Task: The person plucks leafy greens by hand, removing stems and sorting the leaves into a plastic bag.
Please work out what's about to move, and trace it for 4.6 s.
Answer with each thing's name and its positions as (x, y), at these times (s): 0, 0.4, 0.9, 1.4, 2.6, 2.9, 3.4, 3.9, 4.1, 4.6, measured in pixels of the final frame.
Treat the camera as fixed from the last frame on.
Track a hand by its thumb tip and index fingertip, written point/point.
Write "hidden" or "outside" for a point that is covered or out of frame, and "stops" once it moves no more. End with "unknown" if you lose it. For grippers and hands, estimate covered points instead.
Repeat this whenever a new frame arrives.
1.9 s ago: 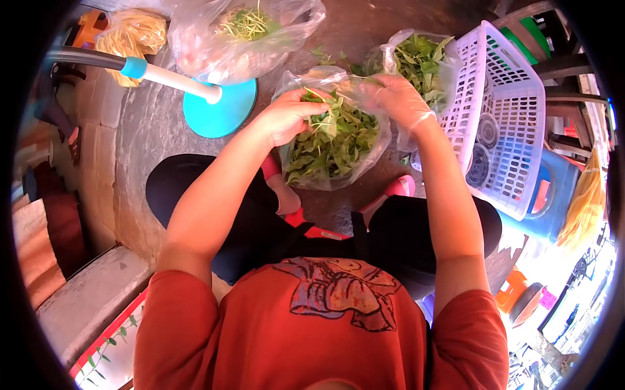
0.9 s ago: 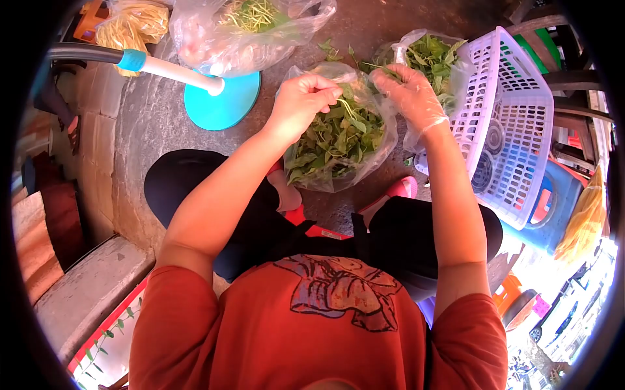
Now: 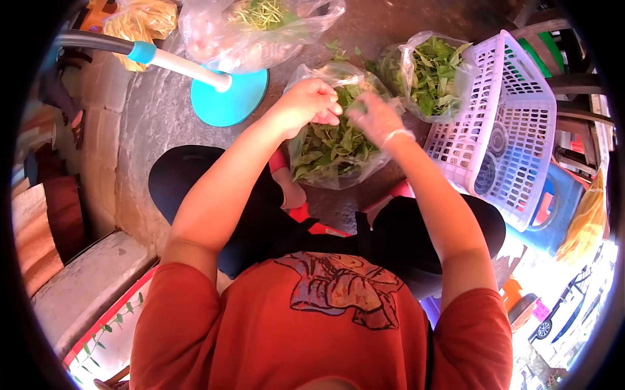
leafy green sprig: (344, 100) (334, 107) (350, 100) (361, 102) (342, 109) (347, 99) hidden hidden hidden hidden
small bunch of green leaves: hidden hidden hidden hidden hidden hidden hidden (365, 84) (372, 81) (457, 42)
left hand: (335, 98)/(337, 99) (311, 78)/(312, 79) (340, 84)/(339, 105) (351, 98)/(348, 110) (347, 91)/(344, 96) (346, 82)/(343, 89) (326, 78)/(325, 75) (353, 91)/(351, 98) (356, 96)/(350, 98) (337, 92)/(338, 98)
right hand: (354, 113)/(359, 103) (352, 104)/(356, 99) (363, 94)/(359, 92) (375, 89)/(369, 86) (369, 99)/(366, 90) (372, 78)/(367, 78) (367, 150)/(372, 146) (371, 90)/(370, 86) (375, 78)/(372, 77) (442, 52)/(452, 51)

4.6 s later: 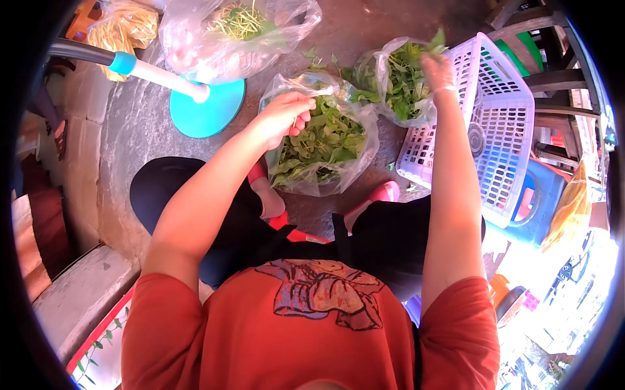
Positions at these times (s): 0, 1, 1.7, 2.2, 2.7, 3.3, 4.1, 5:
green sprig with broad leaves: hidden hidden hidden hidden hidden (325, 135) (334, 115) (330, 124)
left hand: (312, 101)/(313, 107) (307, 131)/(307, 119) (309, 125)/(314, 104) (331, 172)/(333, 167) (308, 133)/(306, 126) (319, 123)/(321, 115) (330, 117)/(324, 121) (318, 102)/(314, 103)
right hand: (418, 57)/(427, 55) (386, 111)/(386, 95) (389, 115)/(389, 99) (393, 113)/(394, 98) (395, 112)/(395, 98) (347, 116)/(346, 108) (345, 114)/(348, 111) (356, 110)/(356, 108)

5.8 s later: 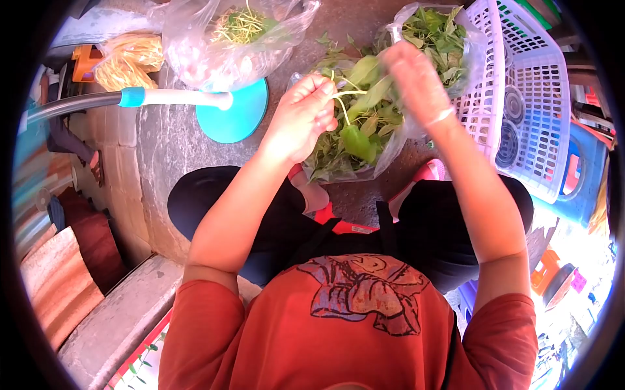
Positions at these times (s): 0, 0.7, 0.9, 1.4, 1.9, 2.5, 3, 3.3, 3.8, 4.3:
green sprig with broad leaves: (350, 109) (331, 112) (329, 112) (352, 111) (344, 105) (328, 70) (304, 69) (237, 12) hidden hidden
left hand: (329, 82)/(331, 93) (315, 73)/(316, 86) (316, 73)/(320, 84) (331, 83)/(336, 91) (328, 74)/(331, 80) (315, 68)/(319, 72) (290, 75)/(293, 75) (233, 19)/(231, 17) (331, 105)/(334, 101) (356, 118)/(354, 118)
right hand: (387, 63)/(385, 66) (360, 84)/(346, 83) (352, 90)/(341, 89) (366, 86)/(365, 85) (347, 87)/(347, 88) (428, 46)/(427, 38) (461, 34)/(462, 22) (458, 25)/(454, 21) (458, 36)/(455, 23) (448, 27)/(447, 21)

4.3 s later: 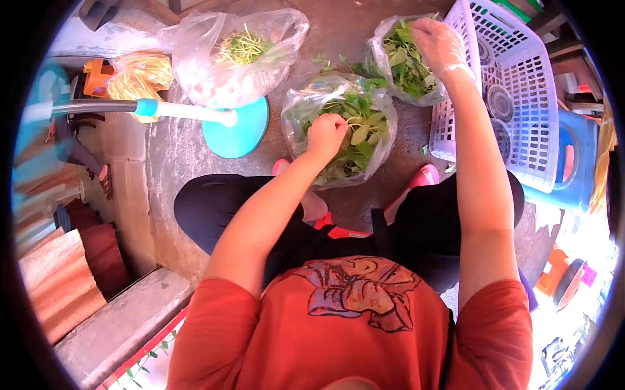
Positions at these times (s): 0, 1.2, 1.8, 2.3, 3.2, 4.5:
leafy green sprig: hidden hidden hidden (362, 111) (362, 131) (384, 95)
left hand: (345, 127)/(344, 126) (349, 88)/(352, 90) (352, 119)/(351, 115) (348, 125)/(347, 122) (333, 102)/(337, 103) (239, 51)/(242, 50)
right hand: (415, 32)/(416, 27) (356, 88)/(352, 90) (387, 73)/(388, 74) (372, 81)/(371, 80) (353, 109)/(350, 111) (387, 58)/(377, 63)

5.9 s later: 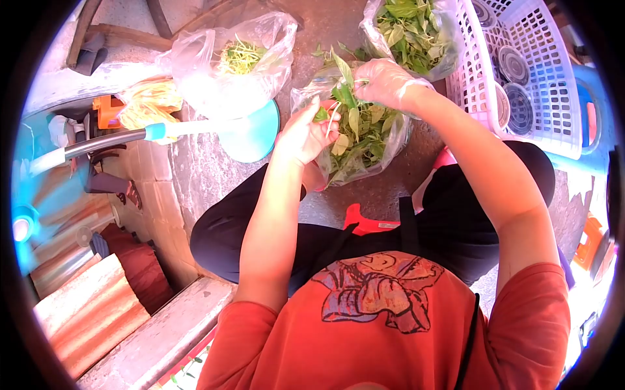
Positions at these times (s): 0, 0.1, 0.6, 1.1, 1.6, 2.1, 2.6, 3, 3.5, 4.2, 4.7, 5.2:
bunch of pointed green leaves: (342, 93) (342, 93) (336, 97) (336, 97) (342, 97) (364, 97) (346, 104) (375, 71) (385, 61) (382, 74) (368, 107) (357, 105)
left hand: (316, 97)/(332, 105) (316, 99)/(329, 106) (323, 104)/(322, 94) (317, 96)/(312, 90) (335, 97)/(336, 98) (322, 95)/(324, 97) (304, 89)/(306, 92) (226, 51)/(223, 54) (374, 143)/(369, 135) (372, 144)/(378, 139) (326, 94)/(326, 88) (308, 83)/(308, 79)
right hand: (363, 92)/(358, 83) (365, 93)/(360, 84) (346, 92)/(334, 76) (345, 95)/(344, 84) (344, 92)/(341, 77) (343, 81)/(344, 75) (335, 110)/(337, 98) (361, 38)/(363, 41) (378, 29)/(374, 28) (368, 43)/(361, 45) (338, 87)/(342, 87) (341, 75)/(336, 83)

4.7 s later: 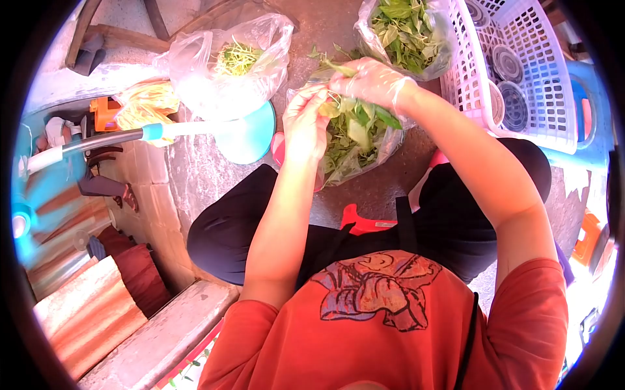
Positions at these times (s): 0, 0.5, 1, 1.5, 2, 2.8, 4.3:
bunch of pointed green leaves: (363, 105) (352, 102) (345, 104) (359, 76) (401, 8) hidden hidden
left hand: (321, 93)/(321, 87) (303, 81)/(304, 77) (310, 83)/(311, 77) (249, 65)/(249, 64) (363, 28)/(333, 31) (350, 26)/(350, 25) (322, 96)/(309, 79)
right hand: (333, 85)/(337, 86) (336, 73)/(331, 81) (324, 87)/(324, 89) (354, 44)/(355, 46) (393, 7)/(407, 5) (385, 14)/(379, 10) (347, 64)/(348, 64)

